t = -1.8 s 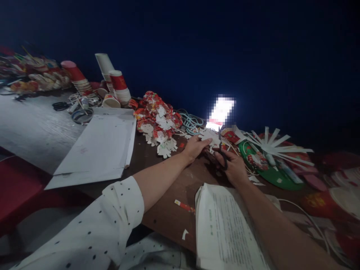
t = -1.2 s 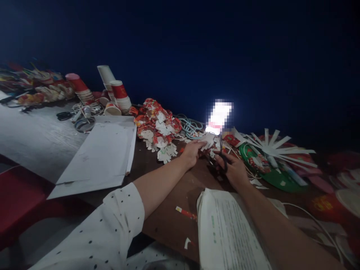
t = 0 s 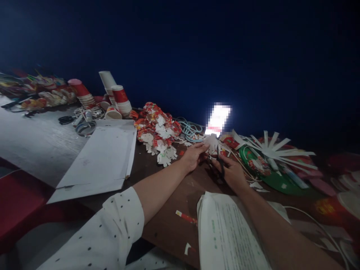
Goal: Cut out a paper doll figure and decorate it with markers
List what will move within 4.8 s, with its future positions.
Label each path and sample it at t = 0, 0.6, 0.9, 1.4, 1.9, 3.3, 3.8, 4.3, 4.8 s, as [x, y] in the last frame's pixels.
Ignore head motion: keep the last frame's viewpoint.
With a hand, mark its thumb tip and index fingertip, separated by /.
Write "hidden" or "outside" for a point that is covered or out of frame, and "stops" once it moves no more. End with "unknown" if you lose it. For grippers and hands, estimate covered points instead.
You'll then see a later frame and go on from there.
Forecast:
black-handled scissors: [218, 160] [217, 159] [224, 160] [226, 159] [225, 159] hidden hidden hidden hidden
black pen: hidden hidden hidden [210, 165] [210, 165] [225, 147] [224, 147] stops
right hand: [212, 161]/[211, 156] [211, 161]/[211, 157] [218, 157]/[224, 153] [224, 163]/[228, 156] [226, 159]/[224, 156] [224, 155]/[226, 147] stops

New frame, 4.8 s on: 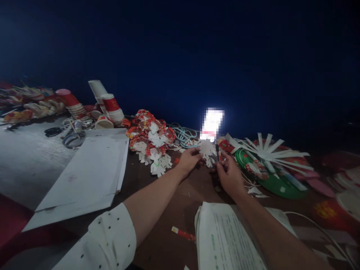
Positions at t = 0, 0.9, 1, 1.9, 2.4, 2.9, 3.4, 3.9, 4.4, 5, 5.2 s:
black pen: [218, 153] [225, 148] [223, 149] [219, 150] [218, 151] [217, 151] [216, 150] [216, 151] [215, 152] [216, 155] [216, 157]

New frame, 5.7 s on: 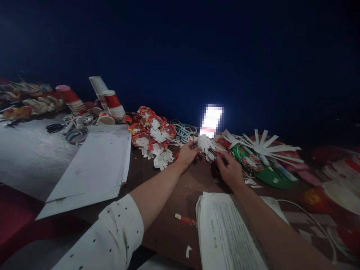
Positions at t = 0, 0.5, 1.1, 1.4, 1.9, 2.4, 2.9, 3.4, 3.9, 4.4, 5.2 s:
white paper doll cutout: [205, 144] [211, 150] [214, 150] [212, 149] [212, 149] [211, 150] [210, 149] [210, 149] [210, 150] [209, 150] [206, 156]
black pen: [217, 153] [223, 159] [226, 159] [222, 160] [223, 160] [223, 160] [222, 160] [228, 155] [227, 151] [227, 151] [231, 152]
left hand: [201, 148]/[201, 143] [208, 154]/[208, 149] [209, 155]/[209, 152] [207, 152]/[206, 152] [206, 152]/[207, 152] [206, 151]/[206, 152] [205, 151]/[205, 153] [205, 150]/[205, 152] [205, 151]/[205, 153] [203, 150]/[203, 152] [201, 153]/[199, 156]
right hand: [217, 157]/[215, 151] [215, 157]/[214, 155] [218, 155]/[215, 156] [214, 157]/[214, 156] [215, 156]/[213, 159] [215, 157]/[213, 157] [214, 158]/[213, 156] [222, 154]/[220, 150] [226, 152]/[224, 148] [225, 152]/[223, 149] [228, 151]/[225, 147]

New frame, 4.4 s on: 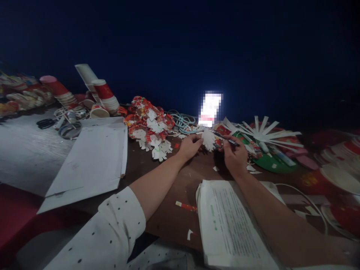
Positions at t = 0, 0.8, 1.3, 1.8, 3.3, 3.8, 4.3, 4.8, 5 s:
white paper doll cutout: [208, 139] [206, 145] [199, 142] [200, 153] stops
black pen: [226, 139] [232, 139] [236, 142] [236, 139] [238, 151] [238, 152] [235, 151] [219, 153] [214, 155]
left hand: [203, 139]/[202, 141] [200, 143]/[198, 145] [193, 142]/[192, 146] [194, 152]/[193, 156] [198, 150]/[199, 147] [203, 162]/[200, 153] [202, 157]/[198, 150] [196, 154]/[192, 151] [194, 150]/[193, 150]
right hand: [224, 139]/[223, 137] [228, 138]/[225, 135] [225, 141]/[223, 136] [226, 140]/[225, 136] [222, 146]/[216, 141] [223, 142]/[221, 136] [221, 144]/[220, 136] [212, 152]/[209, 142] [211, 155]/[208, 143]

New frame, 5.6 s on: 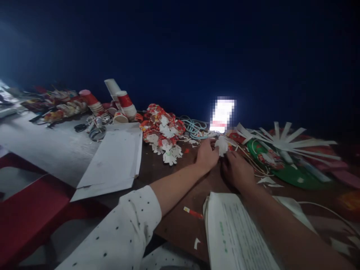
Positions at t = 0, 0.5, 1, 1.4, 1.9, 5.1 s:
white paper doll cutout: [222, 146] [220, 143] [211, 138] [201, 135] [205, 136] hidden
white marker with green end: [286, 157] [286, 157] [286, 157] [286, 157] [286, 157] [264, 129]
left hand: [217, 146]/[216, 141] [215, 145]/[215, 142] [209, 140]/[208, 138] [199, 136]/[199, 135] [203, 137]/[202, 137] unknown
right hand: [223, 160]/[222, 154] [224, 157]/[223, 149] [235, 151]/[232, 145] [222, 159]/[216, 154] [211, 165]/[205, 158] [258, 128]/[256, 129]

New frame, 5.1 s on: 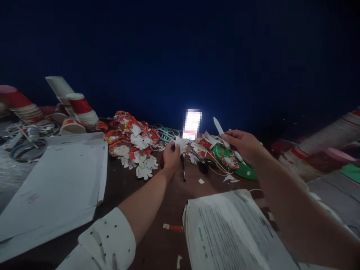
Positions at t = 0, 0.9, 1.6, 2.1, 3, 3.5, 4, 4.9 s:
white paper doll cutout: hidden [183, 145] [183, 145] [186, 146] [193, 150] [193, 152] [191, 157] [190, 159]
white marker with green end: [226, 138] [204, 171] stops
white marker with blue end: [256, 164] [256, 164] hidden hidden [205, 142] [204, 144] [201, 145] [201, 146]
right hand: [221, 136]/[220, 136] [211, 169]/[211, 168] [237, 156]/[242, 158] [253, 148]/[249, 154] [200, 144]/[200, 141] [198, 144]/[197, 143] [195, 146]/[195, 144] [194, 147]/[194, 145]

